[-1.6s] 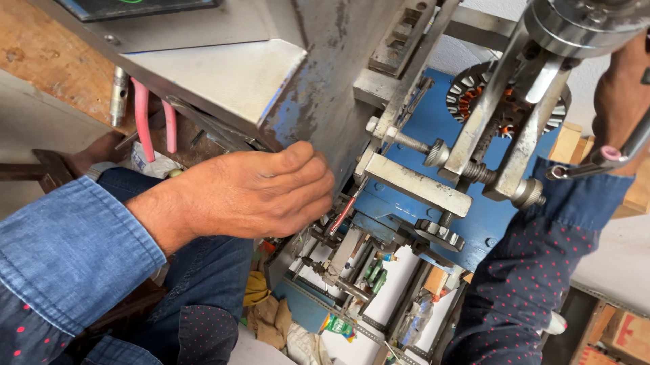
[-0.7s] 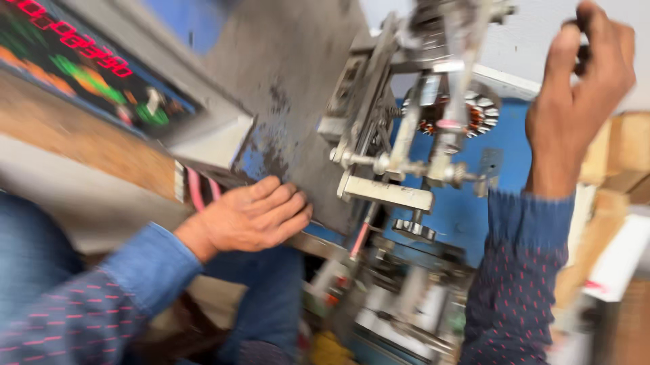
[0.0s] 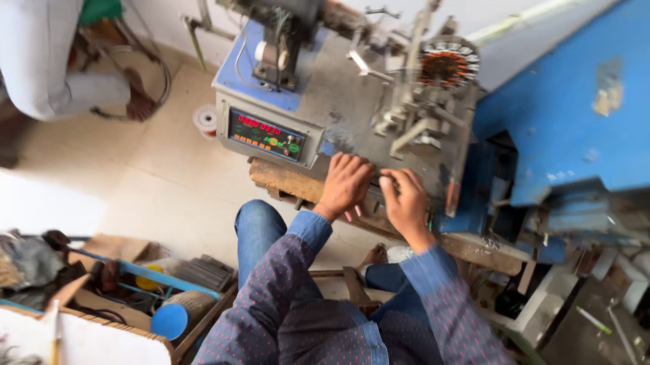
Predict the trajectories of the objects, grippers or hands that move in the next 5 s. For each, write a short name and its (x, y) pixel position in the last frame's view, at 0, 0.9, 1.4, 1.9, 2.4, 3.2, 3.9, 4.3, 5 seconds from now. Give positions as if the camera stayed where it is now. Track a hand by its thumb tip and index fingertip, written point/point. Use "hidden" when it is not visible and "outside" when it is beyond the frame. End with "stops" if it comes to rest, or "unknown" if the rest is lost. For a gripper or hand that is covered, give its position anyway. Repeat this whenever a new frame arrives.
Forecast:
metal winding flyer arm with round hub: (372, 43) (372, 43) (372, 43) (372, 43) (362, 57) (377, 42) (373, 34) stops
left hand: (370, 176)/(371, 169) (368, 182)/(375, 174) (366, 180)/(372, 172) (386, 99)/(386, 82) (375, 103)/(380, 93) (388, 83)/(388, 87) (393, 83)/(393, 80) (392, 87)/(393, 83) (383, 88)/(388, 78)
right hand: (387, 179)/(386, 175) (408, 161)/(400, 165) (409, 152)/(407, 159) (408, 154)/(406, 160) (403, 153)/(403, 163) (473, 123)/(468, 116) (408, 94)/(413, 77) (411, 89)/(415, 81) (409, 96)/(414, 79)

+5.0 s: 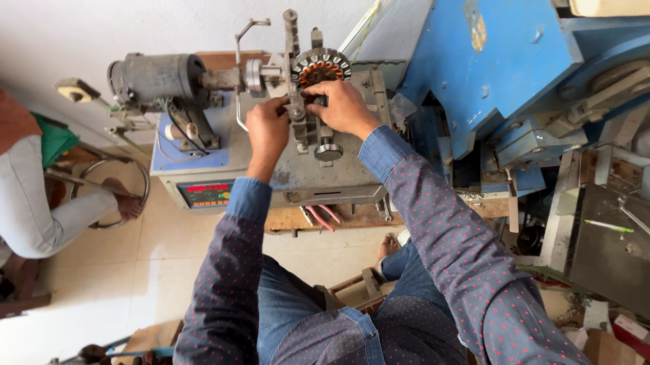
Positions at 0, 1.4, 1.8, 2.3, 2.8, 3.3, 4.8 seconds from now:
left hand: (286, 111)/(287, 101) (285, 110)/(278, 104) (286, 112)/(279, 97) (285, 114)/(283, 96) (266, 117)/(259, 100) (286, 116)/(286, 122) (260, 137)/(253, 126)
right hand: (309, 109)/(305, 93) (296, 116)/(298, 105) (296, 113)/(298, 107) (311, 112)/(307, 110) (311, 104)/(306, 102) (317, 98)/(309, 90) (334, 83)/(333, 85)

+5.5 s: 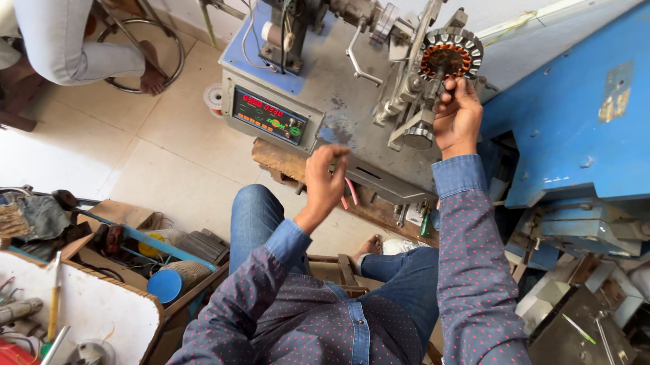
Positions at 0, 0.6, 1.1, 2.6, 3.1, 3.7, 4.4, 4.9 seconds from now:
left hand: (345, 158)/(346, 150) (356, 62)/(349, 63) (357, 38)/(356, 35) (361, 43)/(356, 20) (370, 53)/(364, 19) (347, 85)/(338, 67) (322, 151)/(321, 141) (296, 181)/(296, 175)
right hand: (463, 78)/(460, 79) (451, 78)/(449, 79) (447, 82)/(447, 83) (446, 83)/(446, 84) (446, 84)/(444, 86) (446, 86)/(444, 87) (437, 74)/(429, 88) (439, 71)/(427, 79)

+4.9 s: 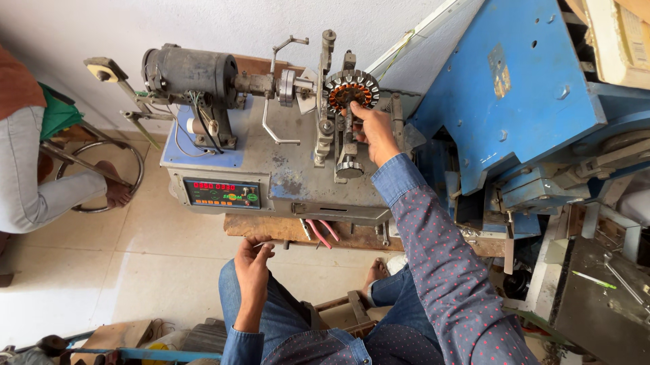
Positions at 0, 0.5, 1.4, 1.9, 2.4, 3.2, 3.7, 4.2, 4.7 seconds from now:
left hand: (268, 243)/(266, 237) (257, 243)/(249, 233) (272, 227)/(245, 205) (273, 225)/(244, 201) (271, 223)/(242, 200) (272, 222)/(242, 199) (270, 223)/(245, 198) (324, 190)/(316, 193) (326, 184)/(320, 191)

